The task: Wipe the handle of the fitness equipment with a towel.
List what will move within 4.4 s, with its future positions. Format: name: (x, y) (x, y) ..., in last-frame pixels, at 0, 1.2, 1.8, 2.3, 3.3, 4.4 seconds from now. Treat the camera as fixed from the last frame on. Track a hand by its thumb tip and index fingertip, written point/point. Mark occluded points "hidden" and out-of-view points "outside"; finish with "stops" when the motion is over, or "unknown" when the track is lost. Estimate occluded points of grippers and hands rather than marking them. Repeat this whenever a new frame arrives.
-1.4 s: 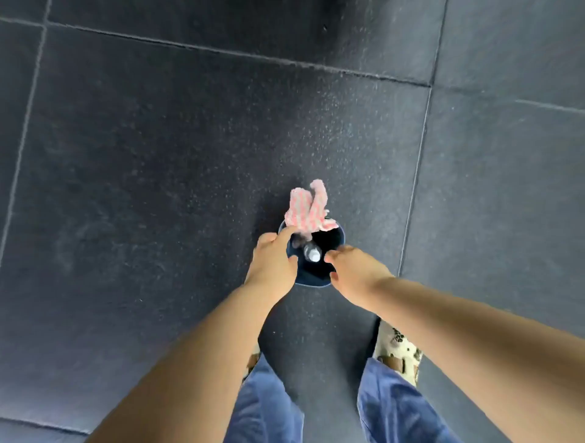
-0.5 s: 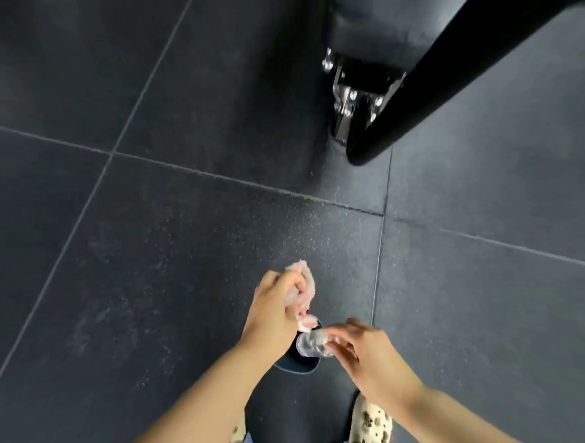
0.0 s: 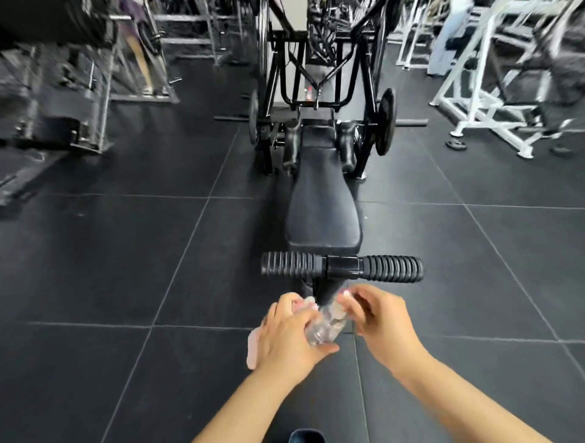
pink striped towel: (256, 345) (259, 288) (220, 291) (236, 291) (270, 285) (294, 271)
clear spray bottle: (327, 322) (344, 264) (323, 269) (336, 262) (433, 283) (360, 276)
left hand: (343, 344)/(326, 306) (212, 274)/(231, 267) (193, 267)/(213, 269) (213, 265)/(228, 266) (256, 253)/(264, 255) (270, 235)/(289, 246)
right hand: (341, 303)/(346, 319) (320, 256)/(307, 223) (309, 259)/(292, 234) (331, 256)/(312, 229) (427, 265)/(420, 241) (337, 274)/(333, 263)

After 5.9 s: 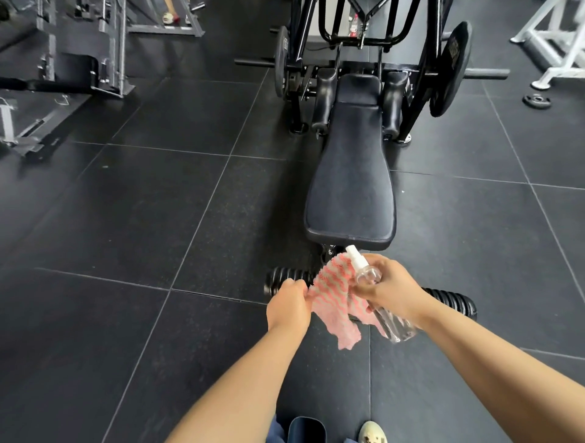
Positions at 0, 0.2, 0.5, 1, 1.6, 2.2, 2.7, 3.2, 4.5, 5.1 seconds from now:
pink striped towel: (336, 297) (320, 291) (303, 286) (315, 302) (295, 286) (324, 288) (321, 291) (311, 284) (303, 293) (300, 280)
clear spray bottle: (380, 298) (371, 292) (375, 289) (382, 300) (423, 315) (440, 320) (445, 323) (416, 321) (355, 298) (365, 302)
left hand: (305, 290)/(302, 296) (281, 267)/(283, 269) (320, 295)/(317, 252) (345, 312)/(337, 291) (358, 309)/(347, 281) (392, 308)/(386, 286) (368, 323)/(379, 299) (327, 305)/(349, 268) (300, 310)/(297, 279) (288, 314)/(290, 270)
right hand: (358, 289)/(348, 274) (347, 283)/(339, 268) (364, 277)/(366, 273) (369, 289)/(368, 280) (410, 301)/(410, 284) (423, 303)/(426, 288) (430, 305)/(433, 290) (398, 306)/(400, 295) (338, 292)/(334, 277) (350, 289)/(355, 289)

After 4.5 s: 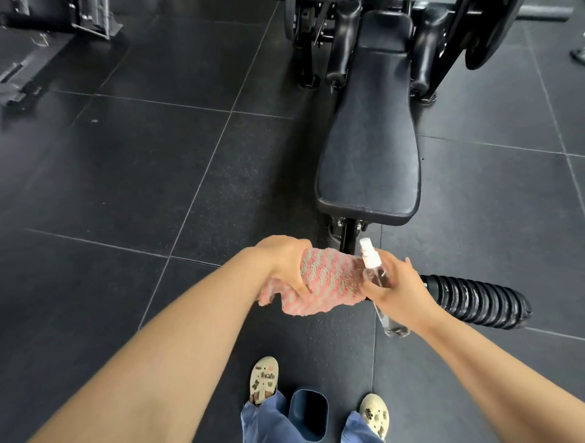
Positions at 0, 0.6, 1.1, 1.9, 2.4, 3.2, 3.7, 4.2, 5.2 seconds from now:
pink striped towel: (315, 279) (312, 261) (315, 280) (302, 272) (313, 263) (426, 310) (403, 286) (442, 315) (458, 319)
clear spray bottle: (382, 290) (394, 296) (395, 291) (396, 293) (439, 301) (544, 334) (546, 328) (551, 322) (581, 355)
left hand: (312, 300)/(309, 260) (296, 300)/(301, 251) (334, 292)/(340, 269) (358, 301)/(361, 264) (368, 291)/(376, 251) (466, 332)/(459, 276) (444, 324)/(466, 268) (477, 329)/(472, 291) (500, 334)/(489, 300)
right hand: (361, 281)/(357, 264) (375, 278)/(383, 279) (376, 270)/(382, 272) (377, 273)/(371, 258) (418, 287)/(423, 259) (526, 313)/(532, 286) (526, 307)/(534, 285) (531, 304)/(540, 285) (564, 332)/(574, 318)

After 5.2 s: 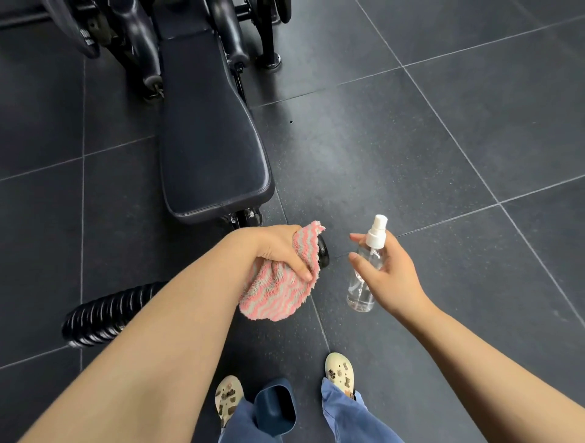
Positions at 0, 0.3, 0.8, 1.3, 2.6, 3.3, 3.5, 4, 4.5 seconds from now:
pink striped towel: (282, 283) (251, 267) (291, 272) (262, 253) (222, 263) (11, 307) (30, 272) (144, 302) (138, 295)
clear spray bottle: (367, 267) (368, 265) (383, 259) (379, 271) (257, 343) outside (83, 422) (95, 348) (91, 349)
left hand: (311, 280)/(310, 248) (305, 277)/(301, 226) (331, 277)/(334, 253) (324, 260)/(326, 252) (209, 284)/(211, 296) (6, 275)/(47, 272) (43, 251)/(70, 256) (181, 273)/(173, 315) (177, 278)/(157, 301)
right hand: (350, 254)/(353, 237) (352, 252)/(355, 235) (366, 247)/(377, 243) (362, 256)/(374, 252) (257, 312)/(265, 317) (76, 413)/(75, 425) (92, 376)/(92, 383) (112, 322)/(115, 325) (108, 324)/(116, 322)

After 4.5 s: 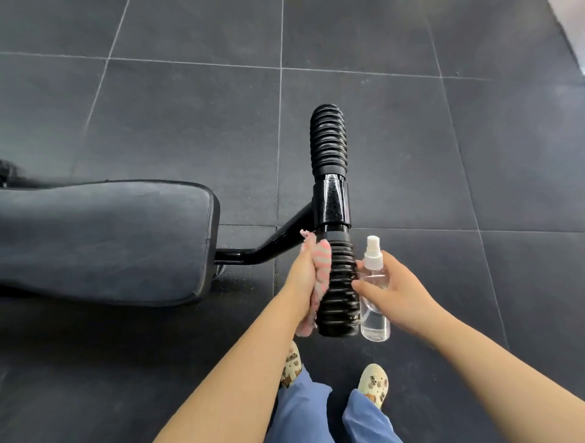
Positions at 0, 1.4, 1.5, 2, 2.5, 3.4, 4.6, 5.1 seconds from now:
pink striped towel: (317, 279) (315, 288) (311, 298) (336, 318) (336, 320) (360, 297) (340, 281) (328, 274)
clear spray bottle: (374, 292) (391, 306) (392, 308) (397, 304) (410, 292) (327, 284) (301, 304) (276, 301)
left hand: (314, 235)/(331, 255) (332, 239)/(352, 259) (345, 252)/(364, 272) (350, 281)/(321, 283) (304, 287)/(323, 298) (363, 287)/(351, 256) (330, 318)/(319, 285) (303, 317)/(297, 282)
right hand: (351, 283)/(356, 268) (367, 293)/(378, 284) (369, 295)/(378, 285) (373, 294)/(384, 283) (385, 283)/(394, 274) (360, 272)/(362, 255) (343, 240)/(334, 251) (339, 225)/(330, 246)

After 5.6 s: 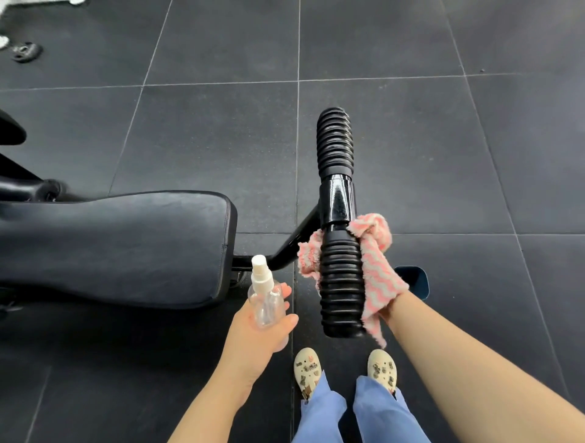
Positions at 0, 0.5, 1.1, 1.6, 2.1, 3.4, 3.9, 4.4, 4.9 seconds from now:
pink striped towel: hidden hidden (340, 268) (338, 291) (359, 291) (350, 296) (348, 313) (353, 318) (389, 229)
clear spray bottle: (267, 303) (266, 306) (339, 305) (255, 300) (349, 273) (318, 283) (319, 298) (316, 297) (308, 207)
left hand: (295, 318)/(292, 286) (295, 321)/(288, 287) (361, 335)/(377, 283) (286, 307)/(279, 293) (360, 300)/(350, 247) (341, 306)/(343, 278) (348, 320)/(343, 287) (348, 313)/(353, 298) (342, 225)/(342, 199)

